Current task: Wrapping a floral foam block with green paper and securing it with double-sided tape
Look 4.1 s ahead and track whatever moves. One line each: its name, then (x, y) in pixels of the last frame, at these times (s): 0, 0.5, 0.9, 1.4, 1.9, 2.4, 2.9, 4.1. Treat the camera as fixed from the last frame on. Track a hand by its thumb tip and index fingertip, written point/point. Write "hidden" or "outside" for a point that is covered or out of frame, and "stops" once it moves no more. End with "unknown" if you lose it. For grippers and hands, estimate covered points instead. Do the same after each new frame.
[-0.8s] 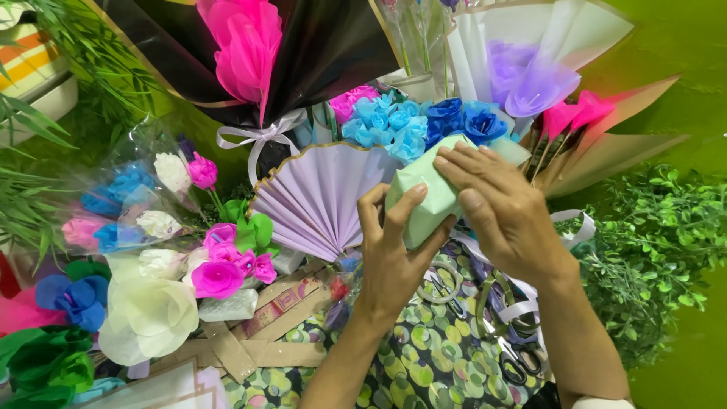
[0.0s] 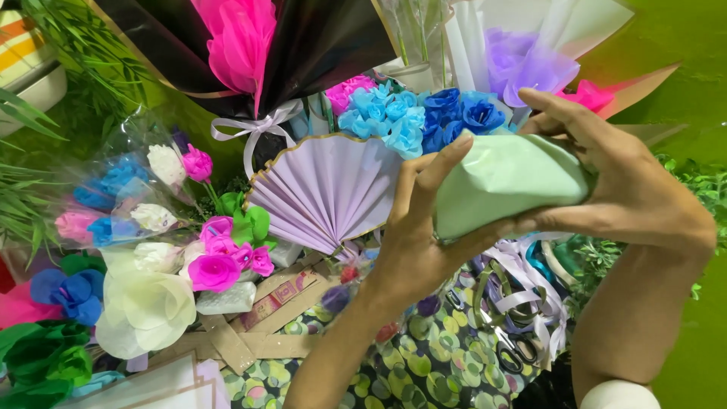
green paper-wrapped foam block with flower stems: (511, 184) (698, 140) (502, 250) (472, 249) (432, 255) (407, 275) (411, 275) (427, 267)
left hand: (502, 235)/(463, 145) (554, 267)/(551, 212) (511, 272)/(467, 194) (461, 269)/(455, 212) (436, 270)/(410, 218) (406, 293)/(386, 256) (383, 275)/(380, 253) (431, 302)/(392, 247)
right hand: (527, 227)/(523, 93) outside (528, 259)/(548, 270) (483, 258)/(532, 191) (454, 251)/(455, 220) (407, 292)/(414, 260) (423, 274)/(426, 251) (446, 268)/(458, 237)

